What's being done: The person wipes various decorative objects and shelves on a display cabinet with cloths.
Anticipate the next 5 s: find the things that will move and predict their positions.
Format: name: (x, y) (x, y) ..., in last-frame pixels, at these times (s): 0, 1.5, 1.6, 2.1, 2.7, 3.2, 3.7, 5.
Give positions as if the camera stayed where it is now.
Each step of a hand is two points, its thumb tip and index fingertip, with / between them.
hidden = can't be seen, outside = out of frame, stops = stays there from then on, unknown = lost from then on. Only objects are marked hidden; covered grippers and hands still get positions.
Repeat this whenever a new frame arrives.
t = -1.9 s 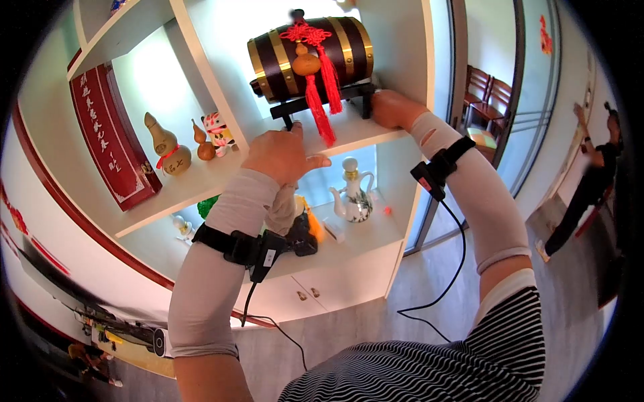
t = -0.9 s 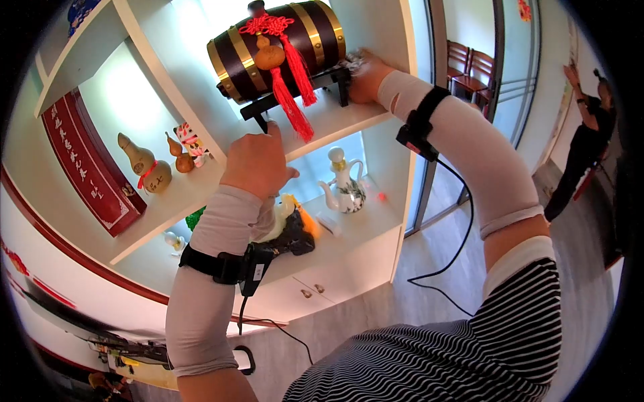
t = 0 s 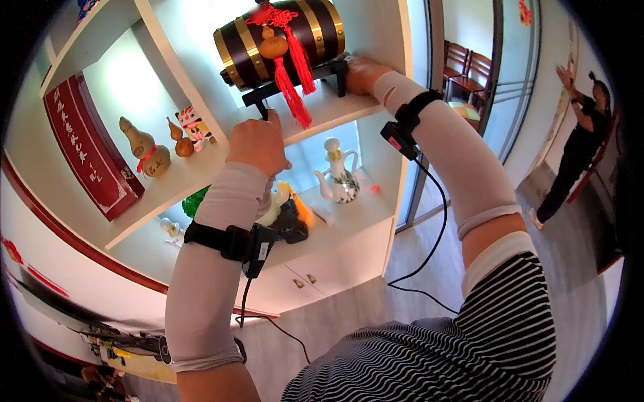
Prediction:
grey cleaning cloth: (349, 60) (349, 64) (351, 72) (402, 124) (421, 178) (375, 92) (356, 93) (350, 76)
left hand: (285, 165)/(267, 113) (282, 169)/(267, 115) (282, 169)/(266, 116) (282, 169)/(266, 118) (281, 168)/(267, 115) (284, 161)/(266, 109) (271, 150)/(264, 114) (271, 148)/(258, 114)
right hand: (347, 78)/(345, 77) (356, 92)/(353, 89) (358, 93)/(356, 90) (433, 125)/(416, 109) (447, 148)/(432, 132) (392, 65)/(381, 53) (350, 54)/(339, 59) (311, 38)/(310, 43)

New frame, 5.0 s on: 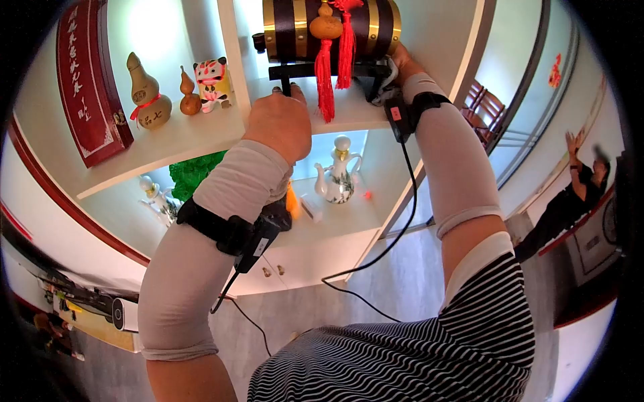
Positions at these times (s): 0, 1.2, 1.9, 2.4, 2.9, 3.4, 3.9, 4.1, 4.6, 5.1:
grey cleaning cloth: (387, 82) (400, 101) (421, 155) (339, 128) (334, 110) (371, 94) (368, 86) (370, 85) (369, 85) (354, 104)
beige cleaning cloth: (283, 185) (286, 179) (289, 189) (291, 195) hidden hidden hidden hidden hidden hidden
left hand: (292, 131)/(287, 91) (291, 127)/(288, 99) (289, 126)/(288, 110) (285, 130)/(287, 91) stops
right hand: (362, 32)/(358, 36) (401, 57)/(391, 76) (421, 142)/(427, 120) (335, 120)/(339, 104) (305, 102)/(319, 102) (303, 91)/(317, 92) (301, 82)/(309, 74) (306, 92)/(310, 81) (314, 107)/(312, 93) (314, 122)/(302, 102)

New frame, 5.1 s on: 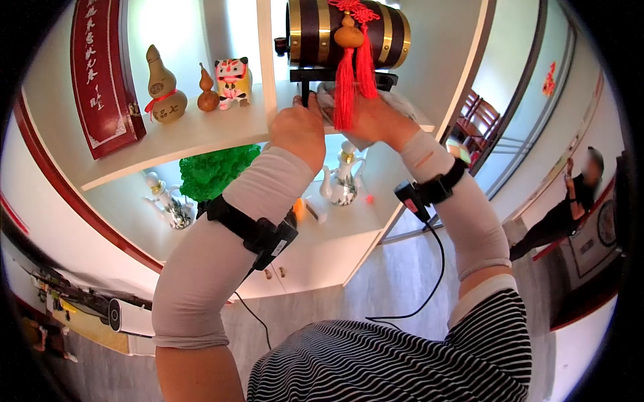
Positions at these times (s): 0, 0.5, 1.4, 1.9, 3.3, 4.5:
grey cleaning cloth: (367, 109) (404, 111) (393, 100) (396, 100) (397, 91) (289, 116)
beige cleaning cloth: hidden (287, 200) (324, 173) (327, 171) (317, 197) (236, 371)
small wooden barrel with red tassels on black stand: (347, 36) (347, 36) (350, 37) (355, 37) (362, 34) (362, 34)
left hand: (304, 127)/(308, 96) (303, 153)/(290, 100) (345, 133)/(296, 92) (349, 132)/(303, 92) (338, 161)/(332, 107) (221, 357)/(220, 349)
right hand: (331, 124)/(319, 105) (395, 119)/(410, 103) (381, 95)/(394, 95) (385, 93)/(400, 96) (388, 93)/(405, 93) (282, 110)/(288, 79)

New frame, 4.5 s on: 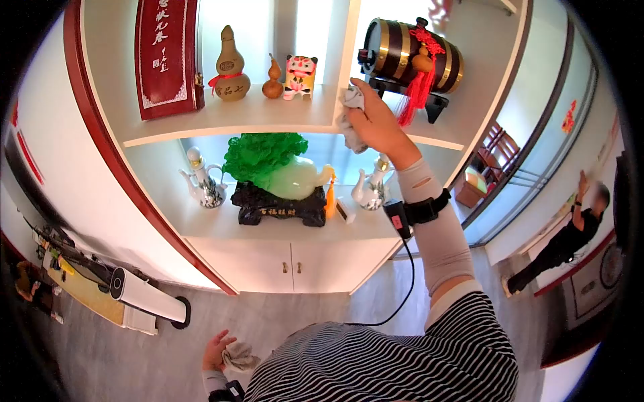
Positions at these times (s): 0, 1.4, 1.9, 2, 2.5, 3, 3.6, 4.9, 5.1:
grey cleaning cloth: (352, 116) (356, 81) hidden hidden hidden hidden (334, 75) (338, 76) (342, 77)
left hand: (228, 339)/(227, 331) (234, 336)/(235, 332) (232, 336)/(234, 333) (233, 336)/(234, 333) (232, 338)/(235, 335) (233, 339)/(236, 336) (258, 325)/(263, 327) (234, 344)/(243, 346) (232, 347)/(243, 351)
right hand: (349, 108)/(355, 84) (330, 94)/(332, 85) (327, 90)/(329, 80) (327, 90)/(330, 80) (329, 91)/(331, 81) (331, 86)/(333, 82) (330, 90)/(332, 82) (335, 90)/(334, 86) (339, 94)/(336, 88)

